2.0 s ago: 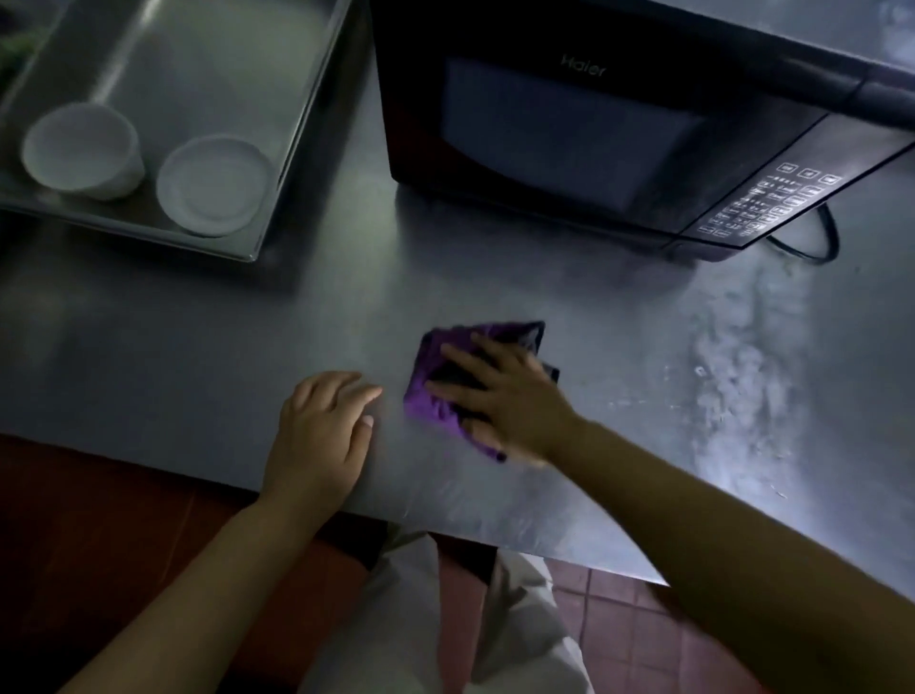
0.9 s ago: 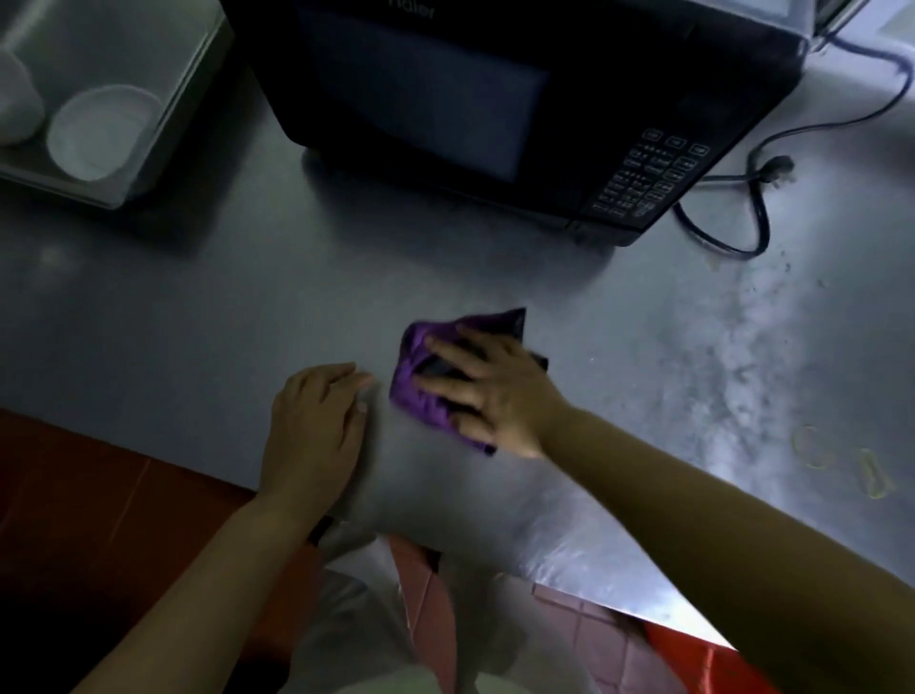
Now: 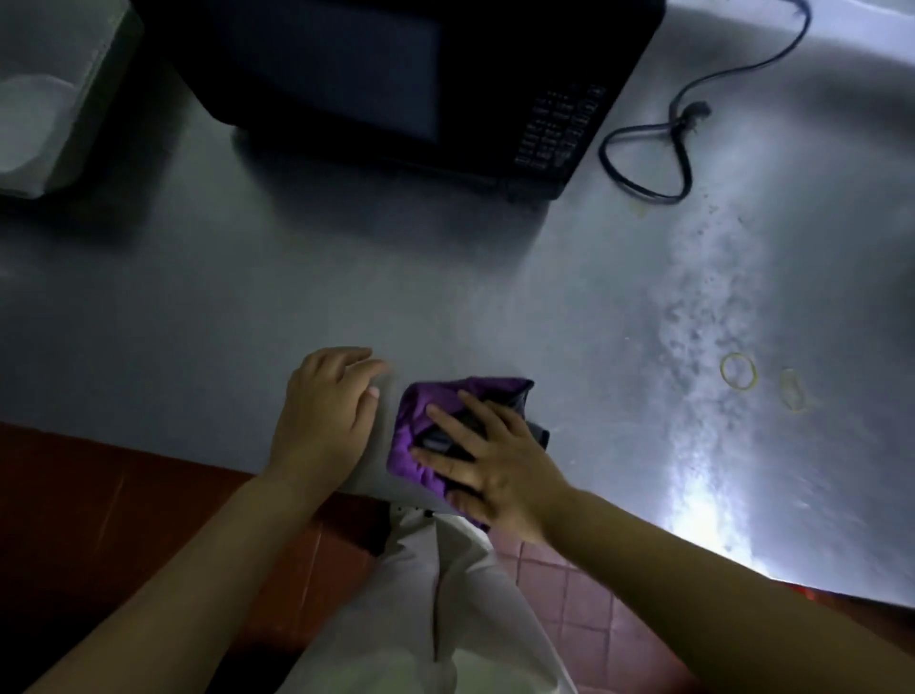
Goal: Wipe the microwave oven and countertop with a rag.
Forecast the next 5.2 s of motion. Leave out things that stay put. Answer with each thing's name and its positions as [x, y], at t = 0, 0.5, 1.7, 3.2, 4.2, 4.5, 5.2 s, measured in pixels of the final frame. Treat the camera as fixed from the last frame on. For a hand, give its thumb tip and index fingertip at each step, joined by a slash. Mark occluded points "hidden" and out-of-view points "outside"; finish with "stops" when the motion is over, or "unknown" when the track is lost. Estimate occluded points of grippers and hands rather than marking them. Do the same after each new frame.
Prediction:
purple rag with black trim: [455, 434] [515, 277] [594, 340] [700, 250] [664, 179] [644, 86] [654, 105]
black microwave power cord: [675, 136] [675, 136] [675, 136] [824, 2] outside outside outside
left hand: [366, 390]/[374, 370] [383, 379]/[392, 368] [475, 354]/[488, 336] outside outside outside outside
right hand: [448, 496]/[416, 449] [502, 305]/[489, 265] [578, 371]/[565, 329] [677, 285]/[657, 241] [640, 204]/[620, 177] [608, 96]/[606, 65] [620, 124]/[615, 89]

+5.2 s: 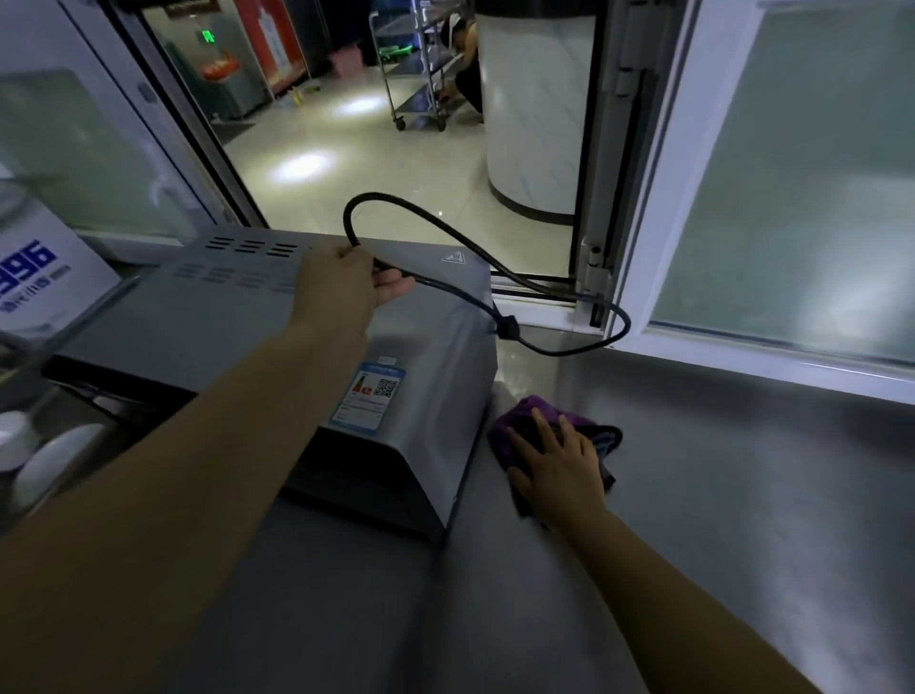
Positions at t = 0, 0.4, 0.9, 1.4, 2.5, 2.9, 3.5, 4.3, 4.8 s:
purple rag with black trim: [545, 444] [522, 615] [780, 553] [681, 641] outside outside outside outside outside
black microwave power cord: [465, 260] [519, 301] [599, 410] [613, 448] [622, 471] stops
pair of yellow rubber bands: outside outside outside outside outside outside outside [550, 598] [550, 598]
left hand: [370, 256]/[388, 255] [443, 301]/[454, 308] [555, 435]/[557, 446] [556, 492]/[551, 503] outside outside outside [493, 600]/[505, 572] outside
right hand: [507, 464]/[507, 427] outside/[484, 631] [725, 561]/[738, 511] [614, 649]/[638, 586] outside outside outside outside outside

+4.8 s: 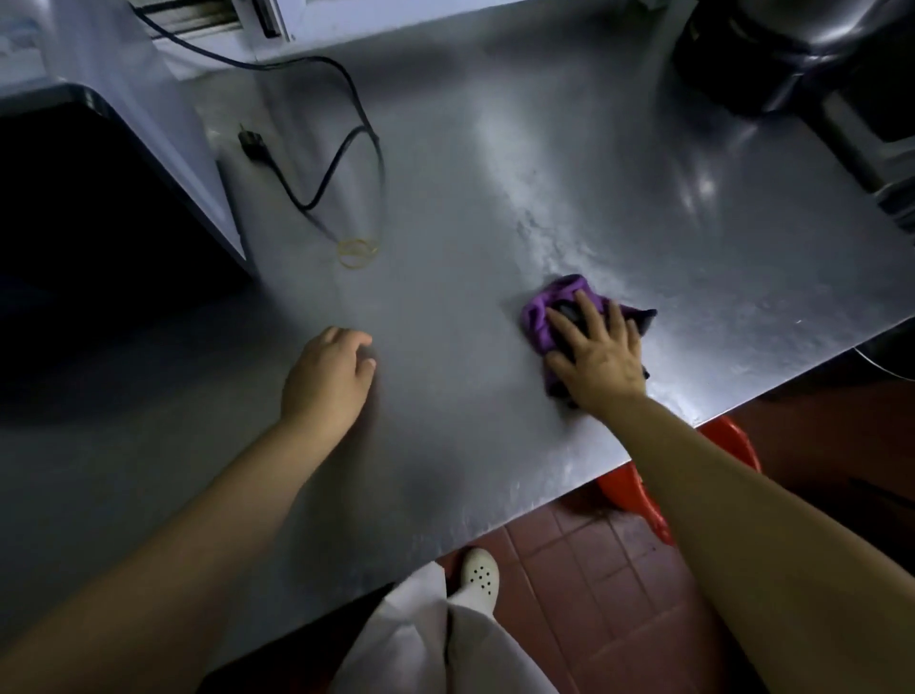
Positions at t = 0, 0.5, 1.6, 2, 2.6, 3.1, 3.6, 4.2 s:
purple rag with black trim: [576, 326] [547, 391] [488, 443] [507, 312] [488, 282] [501, 287] [499, 260] [535, 258]
left hand: [364, 360]/[364, 343] [289, 493]/[289, 475] [252, 504]/[267, 484] [323, 387]/[327, 378] [411, 288]/[413, 281] [468, 254]/[443, 247] [469, 192]/[467, 183] [459, 207]/[464, 203]
right hand: [549, 354]/[553, 311] [506, 433]/[512, 382] [447, 488]/[445, 437] [476, 334]/[470, 293] [459, 266]/[480, 229] [531, 242]/[516, 234] [568, 218]/[557, 221] [610, 239]/[618, 229]

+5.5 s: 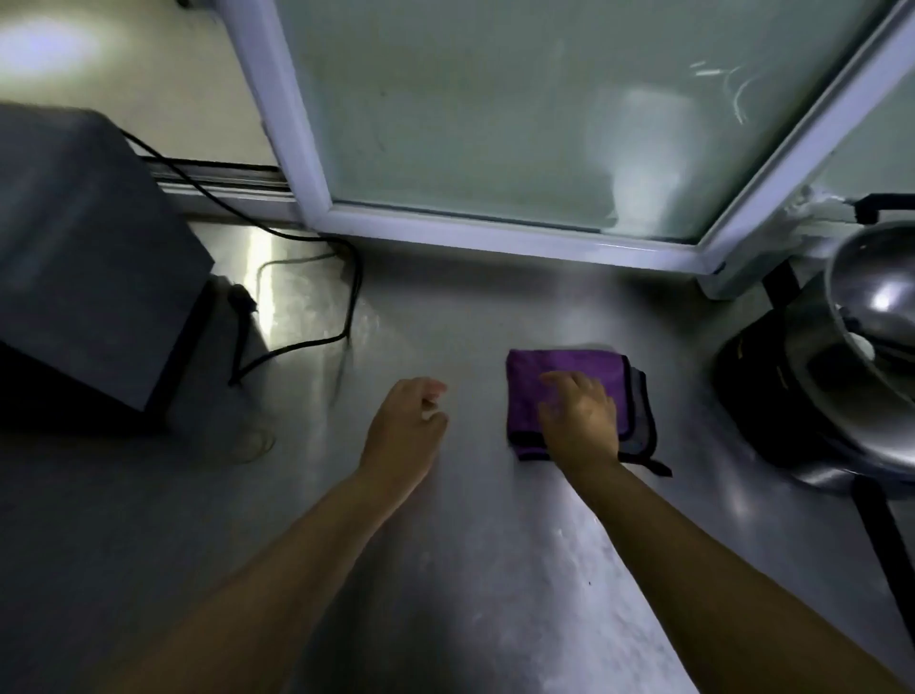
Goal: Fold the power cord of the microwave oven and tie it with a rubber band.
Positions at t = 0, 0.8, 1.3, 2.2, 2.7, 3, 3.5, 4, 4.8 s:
black microwave power cord: [336, 326] [328, 331] [288, 311] outside outside outside [184, 290] [354, 331] [206, 335]
left hand: [433, 416]/[445, 390] [15, 507]/[28, 482] outside unknown
right hand: [548, 404]/[547, 375] [178, 369]/[189, 375] [98, 332]/[79, 344] unknown

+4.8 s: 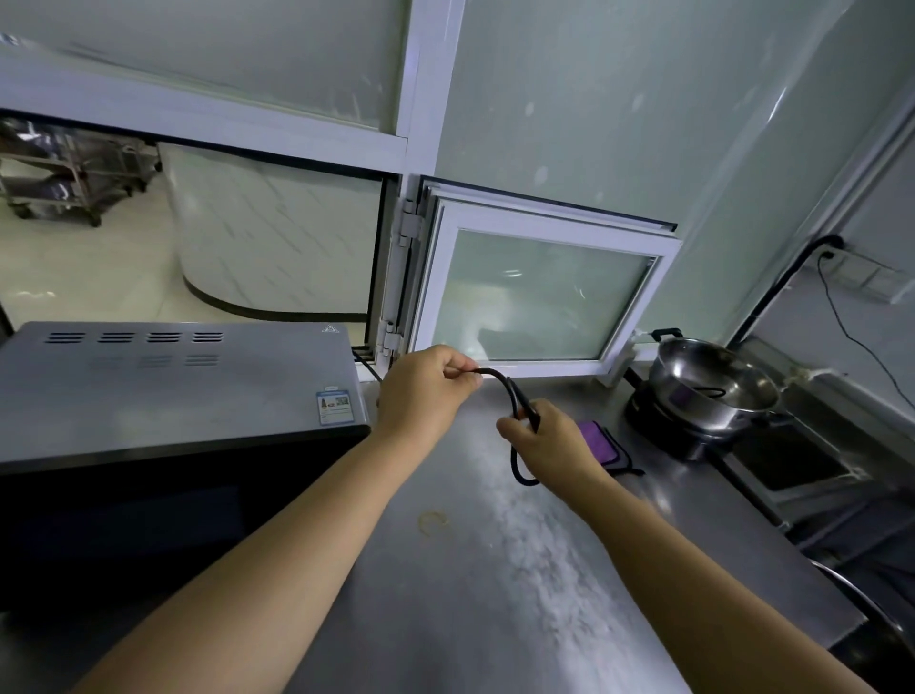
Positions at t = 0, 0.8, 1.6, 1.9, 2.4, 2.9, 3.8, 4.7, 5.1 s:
black microwave power cord: [515, 408] [520, 334] [513, 355] [542, 330] [477, 358] [463, 364] [449, 363] [450, 359] [442, 378]
left hand: [478, 373]/[476, 370] [472, 351]/[476, 338] [479, 389]/[479, 374] [459, 360]/[459, 364] [445, 346]/[441, 324] [440, 355]/[435, 329] [417, 348]/[426, 344] [432, 361]/[427, 356] [418, 366]/[412, 363]
right hand: [497, 422]/[515, 429] [519, 332]/[506, 340] [500, 348]/[502, 356] [537, 306]/[541, 311] [458, 355]/[474, 359] [458, 371]/[455, 369] [459, 391]/[453, 371] [466, 374]/[472, 359] [444, 392]/[451, 363]

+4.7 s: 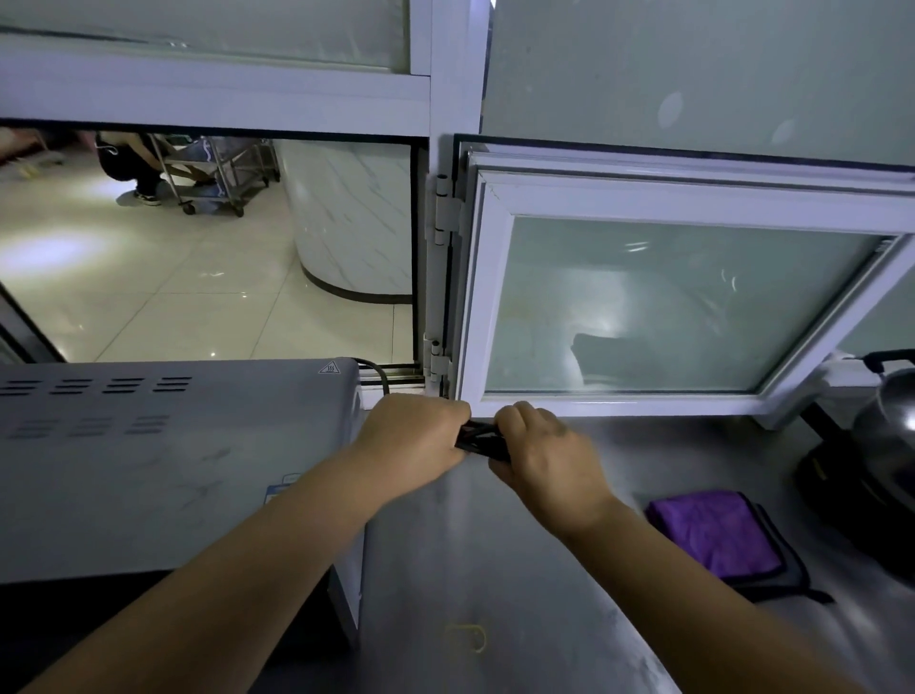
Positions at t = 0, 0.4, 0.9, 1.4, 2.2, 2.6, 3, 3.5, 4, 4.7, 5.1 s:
black microwave power cord: [482, 438] [468, 466] [446, 464] [446, 466] [447, 472] [449, 466] [438, 458] [428, 421] [410, 384] [384, 377] [416, 406]
pair of yellow rubber bands: [466, 638] [466, 638] [466, 638] [460, 649] [549, 531] [491, 470] [450, 451] [421, 420] [405, 417] [411, 410] [443, 430]
left hand: [455, 437]/[448, 429] [432, 443]/[426, 436] [416, 465]/[400, 450] [418, 470]/[401, 461] [421, 473]/[409, 457] [416, 464]/[409, 457] [408, 463]/[417, 468] [403, 437]/[396, 431] [401, 409]/[397, 422] [384, 403]/[385, 409] [406, 424]/[422, 405]
right hand: [506, 464]/[515, 446] [469, 492]/[482, 447] [506, 629]/[504, 624] [472, 626]/[483, 626] [565, 547]/[567, 520] [471, 489]/[513, 445] [428, 464]/[479, 423] [416, 449]/[454, 402] [401, 477]/[393, 485] [450, 440]/[461, 432] [468, 407]/[449, 391]

